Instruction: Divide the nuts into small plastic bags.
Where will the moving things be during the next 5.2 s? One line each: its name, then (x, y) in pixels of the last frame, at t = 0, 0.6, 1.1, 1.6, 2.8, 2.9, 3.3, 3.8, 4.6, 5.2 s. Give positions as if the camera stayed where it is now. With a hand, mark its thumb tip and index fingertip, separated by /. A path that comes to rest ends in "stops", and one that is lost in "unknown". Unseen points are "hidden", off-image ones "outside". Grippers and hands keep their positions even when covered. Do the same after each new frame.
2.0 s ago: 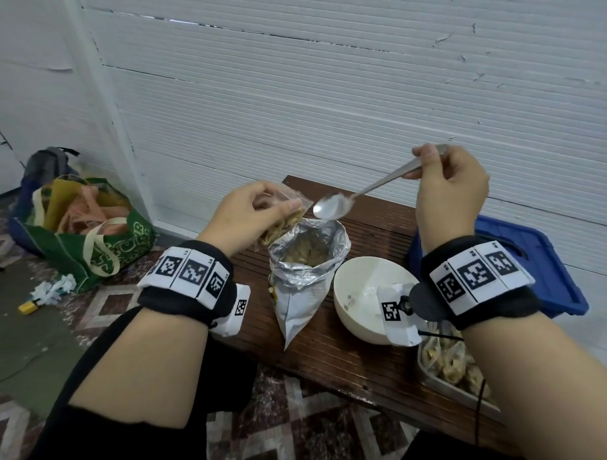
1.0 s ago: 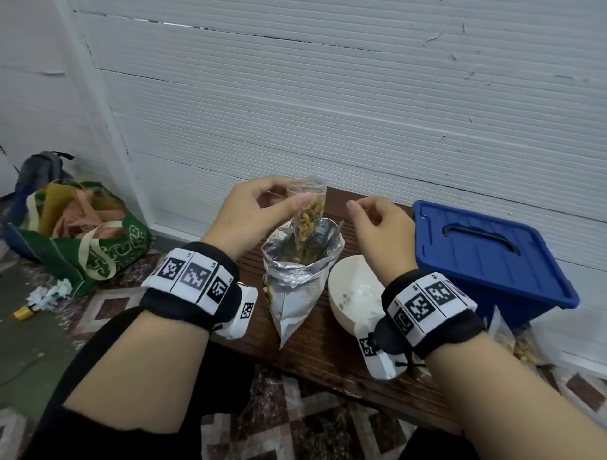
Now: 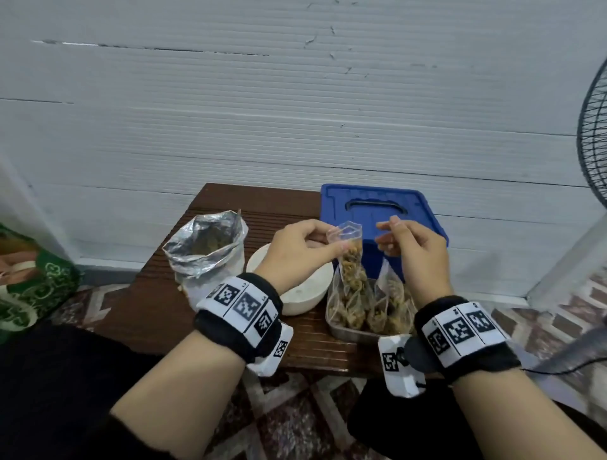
small clear plastic bag: (349, 252) (372, 267) (371, 276) (371, 277) (371, 277) (371, 277) hidden hidden hidden hidden
small clear plastic bag: hidden hidden hidden hidden (302, 256) (306, 249) (336, 232) (337, 239) (345, 249) (314, 232)
left hand: (347, 245)/(340, 238) (374, 257)/(363, 254) (377, 274)/(363, 261) (320, 243)/(318, 251) (309, 246)/(302, 246) (311, 234)/(303, 236) (326, 220)/(312, 217) (313, 216)/(302, 202) (370, 277)/(357, 233) (338, 252)/(330, 218)
right hand: (394, 220)/(378, 230) (437, 240)/(421, 243) (426, 237)/(410, 241) (395, 239)/(385, 245) (371, 237)/(365, 241) (366, 237)/(363, 239) (348, 243)/(348, 252) (358, 245)/(358, 259) (366, 232)/(357, 254) (343, 226)/(335, 244)

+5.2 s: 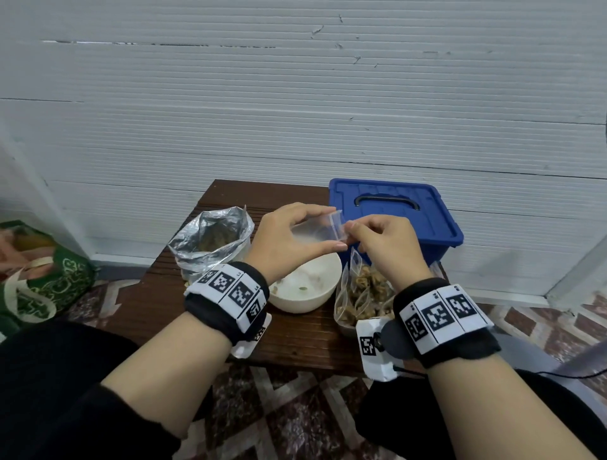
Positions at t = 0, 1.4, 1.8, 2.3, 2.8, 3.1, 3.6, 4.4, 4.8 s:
metal spoon: hidden hidden hidden hidden (251, 215) (258, 195) (245, 198) (238, 184) (241, 202)
small clear plastic bag: (320, 229) (191, 211) (173, 212) (177, 216) (160, 209) (182, 227) (194, 224) (164, 215) (168, 218)
left hand: (345, 249)/(337, 213) (214, 213)/(207, 206) (197, 212)/(196, 209) (200, 215)/(201, 213) (187, 218)/(176, 204) (200, 241)/(194, 220) (221, 237)/(213, 220) (183, 205)/(187, 205) (193, 211)/(194, 213)
right hand: (350, 222)/(342, 241) (224, 212)/(224, 216) (221, 209)/(223, 215) (239, 205)/(234, 221) (286, 172)/(272, 188) (296, 148)/(281, 165) (273, 154)/(260, 172) (269, 129)/(256, 143) (210, 227)/(214, 236)

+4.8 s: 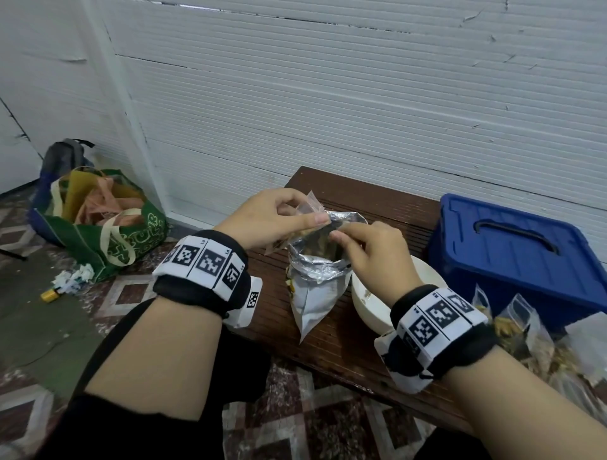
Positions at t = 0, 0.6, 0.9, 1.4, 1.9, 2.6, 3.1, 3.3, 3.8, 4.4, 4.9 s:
metal spoon: (373, 213) (361, 236) (384, 215) (363, 196) (395, 176) (372, 215) (359, 236) (375, 225) (389, 197) (372, 164) (361, 226)
small clear plastic bag: (299, 216) (299, 214) (299, 215) (318, 222) (302, 209) (305, 211) (304, 208) (301, 207) (312, 212) (316, 198) (296, 195)
left hand: (334, 217)/(320, 215) (327, 217)/(317, 214) (329, 227)/(316, 216) (343, 236)/(332, 213) (326, 208)/(317, 204) (324, 208)/(316, 209) (324, 211)/(319, 208) (328, 211)/(316, 207) (334, 229)/(328, 209) (342, 211)/(331, 198) (311, 169)/(309, 165)
right hand: (334, 233)/(331, 241) (411, 198)/(390, 214) (444, 176)/(423, 189) (410, 148)/(391, 164) (476, 124)/(450, 137) (337, 236)/(334, 250) (411, 201)/(392, 213) (430, 191)/(410, 206) (453, 153)/(432, 169) (425, 115)/(406, 121) (387, 184)/(376, 200)

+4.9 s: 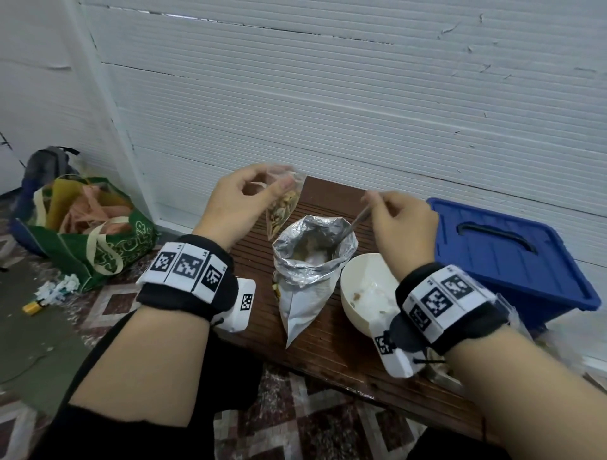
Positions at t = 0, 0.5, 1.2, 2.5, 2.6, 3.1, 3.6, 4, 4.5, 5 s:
small clear plastic bag: (283, 202) (301, 199) (411, 238) (488, 336) (488, 336) hidden hidden hidden hidden hidden
small clear plastic bag: hidden hidden hidden hidden hidden (396, 310) (395, 300) (437, 273) (435, 268) (412, 260)
left hand: (297, 177)/(295, 173) (301, 182)/(297, 172) (408, 221)/(400, 204) (498, 324)/(472, 311) (466, 285)/(447, 289) (401, 326)/(405, 301) (399, 298)/(407, 294) (427, 249)/(440, 238) (423, 245)/(440, 238) (402, 234)/(420, 232)
right hand: (371, 190)/(361, 206) (335, 233)/(341, 241) (457, 240)/(448, 243) (587, 293)/(584, 293) (584, 287)/(581, 287) (538, 259)/(539, 258) (519, 252)/(519, 249) (483, 265)/(476, 260) (453, 280)/(455, 259) (427, 273)/(435, 262)

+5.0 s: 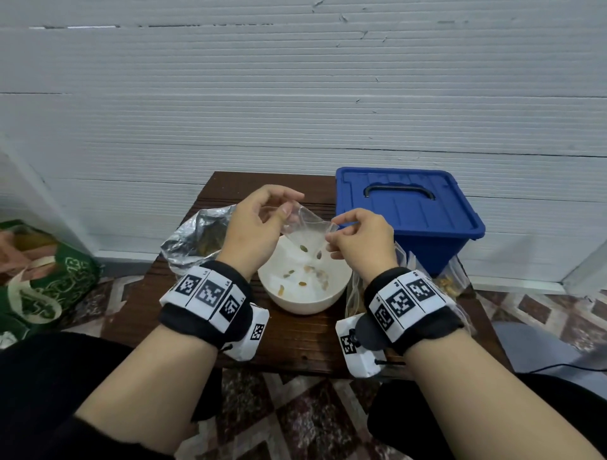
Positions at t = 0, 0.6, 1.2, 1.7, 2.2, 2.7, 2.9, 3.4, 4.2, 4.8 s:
small clear plastic bag: (305, 229) (302, 229) (319, 241) (315, 246) (285, 238) (184, 219) (182, 231) (189, 232) (209, 214) (202, 215)
left hand: (288, 205)/(300, 199) (307, 228)/(300, 187) (312, 272)/(320, 237) (307, 272)/(307, 242) (302, 262)/(290, 219) (214, 229)/(195, 205) (210, 247)/(196, 222) (214, 249)/(201, 220) (233, 231)/(226, 204) (225, 232)/(221, 207)
right hand: (329, 238)/(332, 226) (327, 236)/(337, 220) (326, 240)/(338, 219) (335, 225)/(342, 212) (320, 220)/(323, 210) (257, 212)/(259, 206) (232, 219)/(235, 212) (235, 223)/(234, 213) (259, 210)/(259, 210) (235, 208)/(232, 214)

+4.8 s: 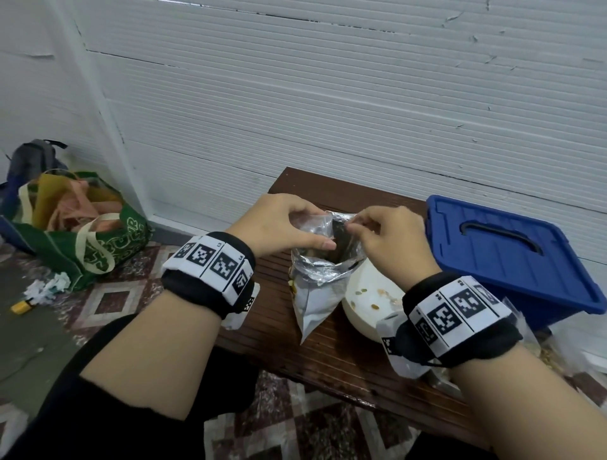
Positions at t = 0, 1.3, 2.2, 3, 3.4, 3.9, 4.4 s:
metal spoon: hidden (380, 224) (374, 183) (358, 225) (352, 243) (386, 218) (362, 201)
small clear plastic bag: (313, 226) (303, 225) (321, 211) (308, 210) (309, 211) (302, 218) (320, 223)
left hand: (335, 249)/(328, 220) (328, 242)/(320, 221) (347, 223)/(332, 212) (332, 217)/(324, 213) (332, 219)/(325, 212) (324, 231)/(316, 214) (348, 245)/(336, 222)
right hand: (344, 224)/(342, 231) (432, 198)/(414, 208) (425, 145)/(415, 148) (341, 231)/(345, 240) (370, 213)/(368, 223) (441, 187)/(432, 199) (401, 166)/(393, 178)

